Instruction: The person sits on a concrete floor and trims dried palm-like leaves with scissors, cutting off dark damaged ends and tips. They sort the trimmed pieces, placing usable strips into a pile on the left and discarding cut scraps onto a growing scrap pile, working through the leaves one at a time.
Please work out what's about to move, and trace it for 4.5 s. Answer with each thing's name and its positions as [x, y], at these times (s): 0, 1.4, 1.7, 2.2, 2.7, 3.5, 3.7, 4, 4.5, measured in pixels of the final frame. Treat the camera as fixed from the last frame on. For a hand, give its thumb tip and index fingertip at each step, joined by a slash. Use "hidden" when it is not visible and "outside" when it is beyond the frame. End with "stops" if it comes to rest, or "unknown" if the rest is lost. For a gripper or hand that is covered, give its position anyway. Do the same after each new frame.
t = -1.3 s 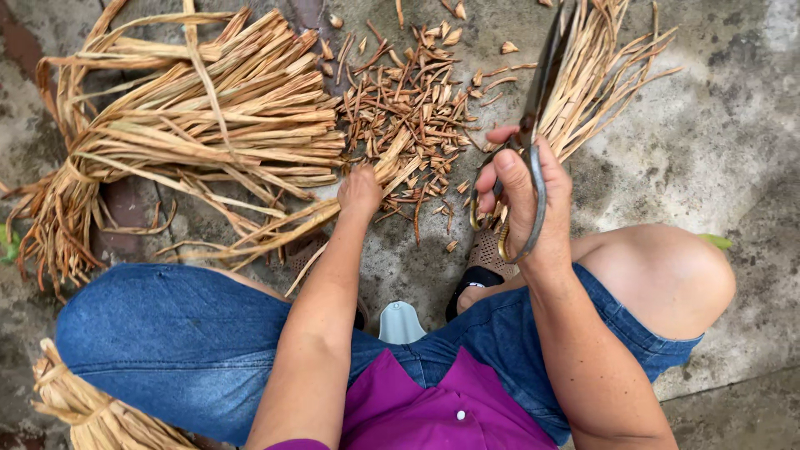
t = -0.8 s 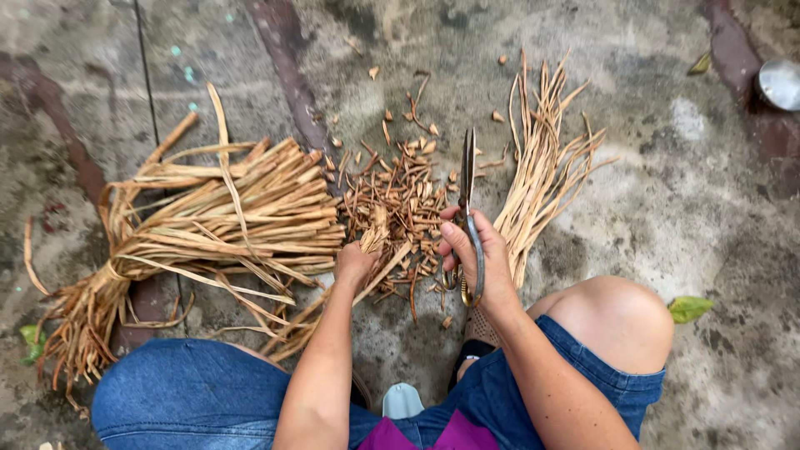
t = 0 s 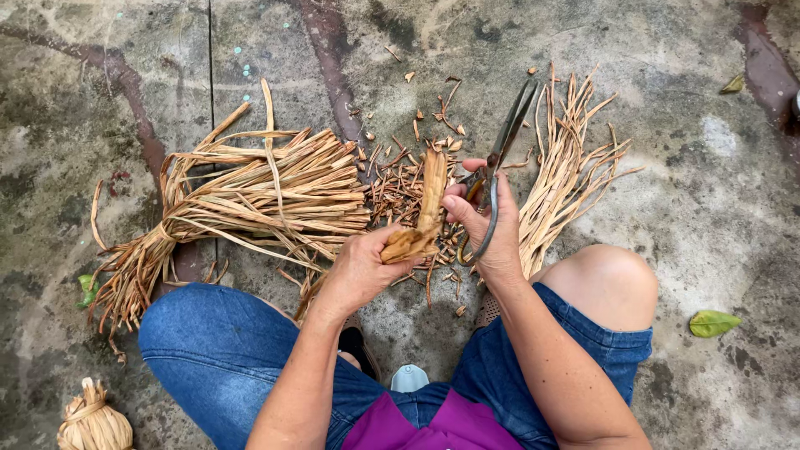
large metal scissors: [491, 169] [425, 227] [422, 228] [464, 201] [502, 189] [520, 196] [532, 184] [515, 181] [472, 210]
handful of dried brown leaf strips: [406, 240] [375, 233] [376, 233] [328, 214] [363, 223] [394, 260] [416, 225] [420, 236] [392, 234]
left hand: [418, 263]/[414, 246] [396, 214]/[391, 202] [395, 211]/[392, 205] [331, 187]/[338, 175] [407, 196]/[402, 194] [424, 252]/[417, 233] [436, 224]/[438, 211] [437, 244]/[445, 227] [415, 226]/[416, 211]
right hand: [452, 196]/[471, 164] [398, 260]/[422, 207] [400, 252]/[418, 214] [440, 214]/[441, 203] [494, 196]/[482, 191] [494, 210]/[498, 197] [489, 206]/[510, 180] [465, 208]/[494, 171] [436, 241]/[451, 194]

